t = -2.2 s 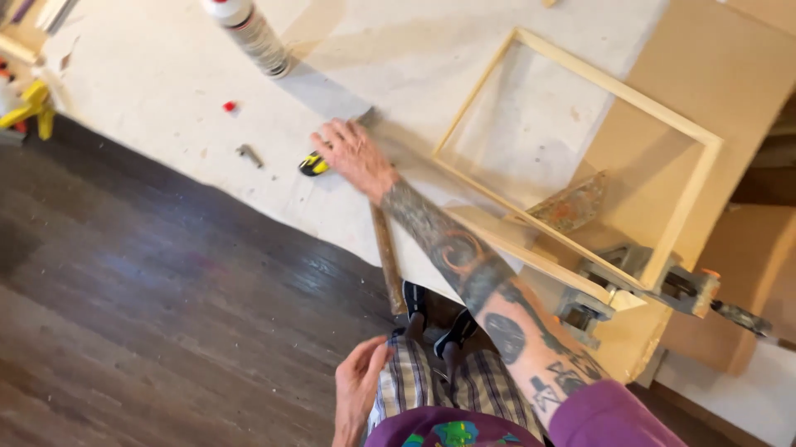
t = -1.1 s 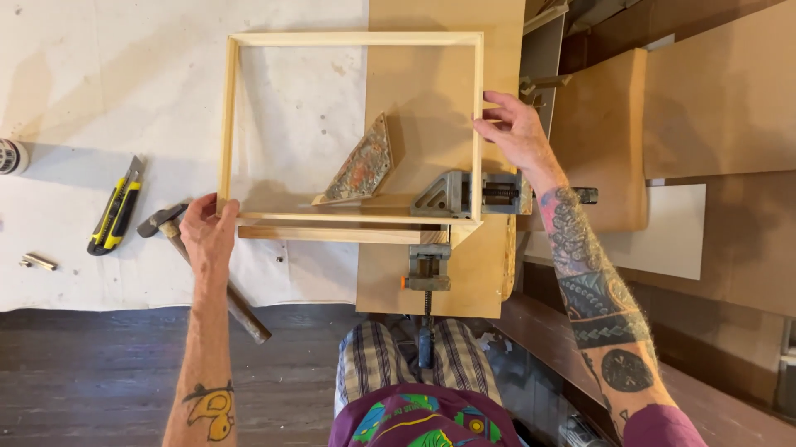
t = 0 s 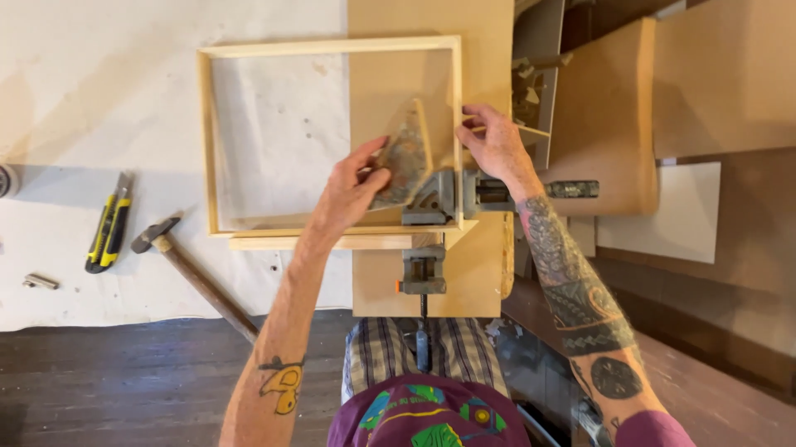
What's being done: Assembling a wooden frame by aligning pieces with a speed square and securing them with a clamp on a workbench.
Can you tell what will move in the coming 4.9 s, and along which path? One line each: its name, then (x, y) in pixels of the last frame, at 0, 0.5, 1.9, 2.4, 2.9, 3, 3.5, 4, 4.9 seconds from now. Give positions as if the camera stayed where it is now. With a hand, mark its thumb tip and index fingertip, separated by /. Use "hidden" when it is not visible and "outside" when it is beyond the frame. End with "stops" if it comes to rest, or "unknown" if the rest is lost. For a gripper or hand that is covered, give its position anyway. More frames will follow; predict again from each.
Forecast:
paint-stained triangular square: (405, 161) (435, 189) stops
loose wooden strip: (336, 242) (336, 242) (369, 246) (387, 244) (387, 238) stops
left hand: (388, 177)/(389, 141) (432, 199)/(429, 161) (365, 249)/(401, 245) (410, 241)/(436, 240) (423, 243)/(434, 239) stops
right hand: (455, 132)/(463, 111) (456, 129)/(463, 109) (418, 353)/(428, 325) (416, 351)/(427, 334) (418, 354)/(425, 347) (421, 355)/(424, 347) (421, 350)/(419, 341) (419, 347)/(413, 343) (423, 346)/(398, 351)

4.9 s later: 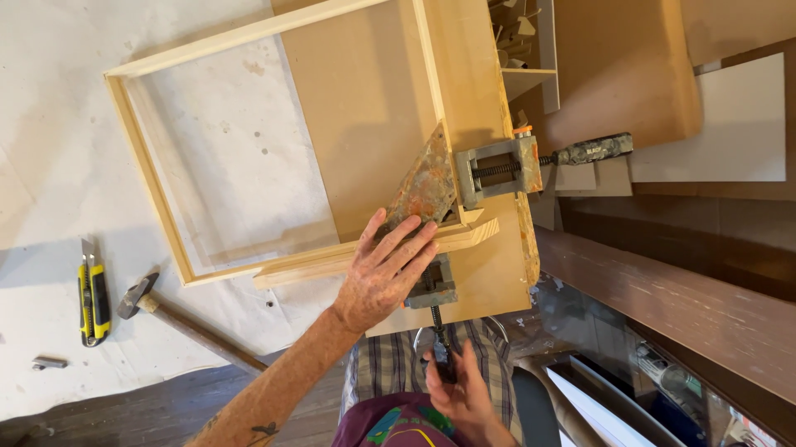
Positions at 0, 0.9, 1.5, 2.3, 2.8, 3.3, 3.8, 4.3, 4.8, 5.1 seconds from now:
loose wooden strip: (377, 255) (365, 259) (357, 261) (356, 260) stops
left hand: (426, 251)/(434, 246) (422, 250)/(438, 244) (420, 253)/(430, 248) (424, 251)/(442, 242) (421, 249)/(439, 242) (424, 249)/(440, 242) (425, 250)/(441, 243) (423, 249)/(441, 242) (439, 256)/(459, 225) (443, 248)/(456, 219)
right hand: (454, 349)/(427, 359) (443, 353)/(440, 361) (445, 355)/(441, 344) (448, 353)/(444, 339) (437, 358)/(446, 347) (453, 339)/(419, 350) (445, 343)/(430, 356) (416, 339)/(438, 366) (488, 347)/(486, 332) (532, 226)/(527, 218)

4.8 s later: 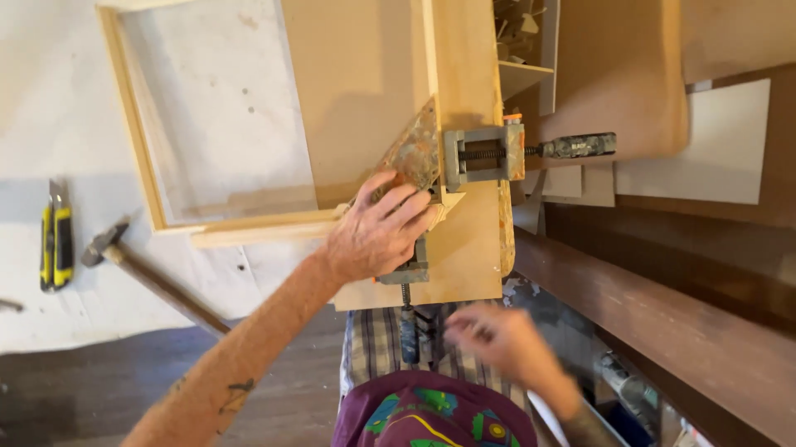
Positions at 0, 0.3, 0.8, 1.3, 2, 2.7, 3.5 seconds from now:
left hand: (412, 238)/(435, 207) (418, 229)/(432, 201) (433, 213)/(434, 202) (435, 189)/(427, 200) (426, 193)/(425, 204) stops
right hand: (451, 332)/(451, 317) (506, 216)/(502, 208) (491, 232)/(490, 225) (487, 247)/(488, 242) (453, 328)/(451, 334) (550, 173)/(567, 141) (456, 208)/(465, 203)

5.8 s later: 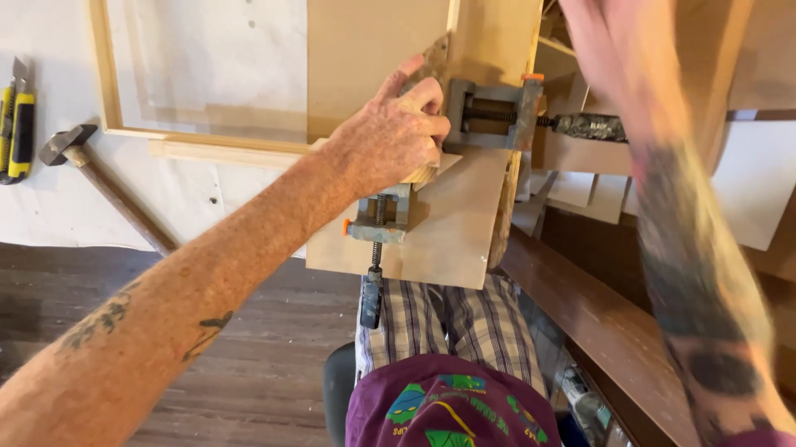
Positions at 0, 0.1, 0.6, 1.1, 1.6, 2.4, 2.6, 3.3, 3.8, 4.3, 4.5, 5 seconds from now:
black clamp screw handle with white lettering: (592, 127) (592, 127) (595, 135) (591, 137) (596, 140) (588, 136) (586, 132) (577, 128) (576, 127) (578, 118) stops
left hand: (415, 160)/(433, 157) (416, 156)/(431, 152) (417, 158)/(427, 160) (412, 162)/(429, 158) (417, 158)/(431, 160) (420, 156)/(430, 161) (419, 153)/(429, 158) (410, 151)/(427, 159) (412, 151)/(425, 163) (429, 148)/(424, 157) (427, 147)/(424, 157) (423, 145)/(425, 155)
right hand: (571, 27)/outside (590, 93)/(590, 62) (593, 142)/(585, 115) (584, 140)/(581, 116) (576, 146)/(598, 115) (553, 146)/(587, 132) (552, 150)/(595, 156) (542, 150)/(582, 145) (542, 155)/(580, 145) (553, 129)/(577, 128) (551, 132)/(580, 133) (562, 131)/(586, 134)

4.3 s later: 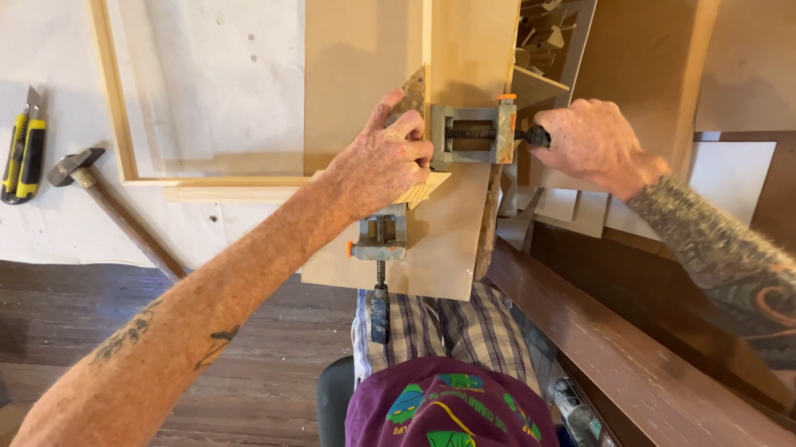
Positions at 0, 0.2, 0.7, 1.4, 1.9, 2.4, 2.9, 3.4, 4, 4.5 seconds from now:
dark blue clamp screw handle: (381, 317) (381, 317) (381, 317) (383, 319) (393, 309) (395, 311) stops
black clamp screw handle with white lettering: (556, 137) (556, 140) (557, 137) (572, 132) stops
left hand: (419, 164)/(415, 173) (417, 164)/(415, 173) (413, 162)/(415, 171) (408, 157)/(413, 175) (427, 164)/(408, 170) (426, 179)/(419, 177) stops
right hand: (534, 147)/(556, 146) (532, 149)/(559, 150) (543, 148)/(565, 151) (373, 308)/(360, 335) (377, 300)/(364, 318) (383, 230)/(426, 212) (389, 219)/(417, 202) (424, 198)/(436, 189) (431, 185)/(434, 182) (434, 187)/(436, 187)

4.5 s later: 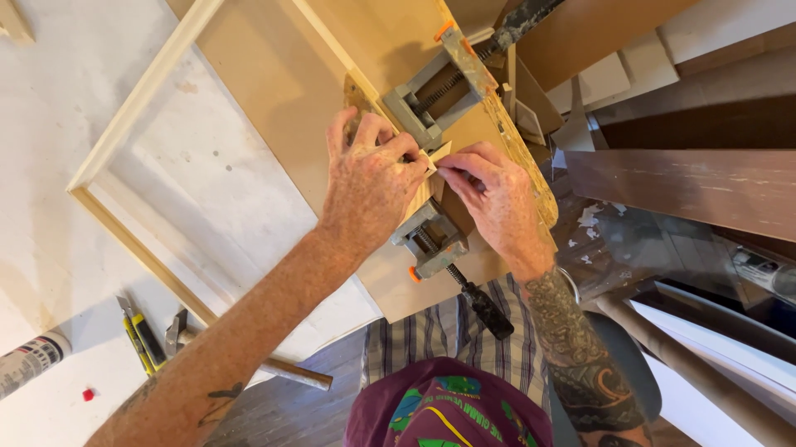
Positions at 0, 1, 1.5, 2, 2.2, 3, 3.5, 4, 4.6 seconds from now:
loose wooden strip: (418, 199) (418, 199) (418, 199) (418, 199) (418, 199) (355, 250) (358, 248) (422, 190) (422, 190)
left hand: (420, 164)/(419, 165) (418, 168)/(422, 169) (419, 167)/(420, 170) (418, 167)/(418, 169) (417, 168)/(418, 167) (343, 264)/(346, 252) (346, 257)/(352, 252) (402, 220)/(422, 197) (403, 219)/(428, 182)
right hand: (439, 169)/(441, 167) (448, 183)/(439, 171) (394, 225)/(444, 169) (397, 221)/(441, 168) (395, 220)/(438, 167) (403, 220)/(440, 176) (408, 218)/(440, 177) (406, 212)/(443, 171) (401, 218)/(436, 174)

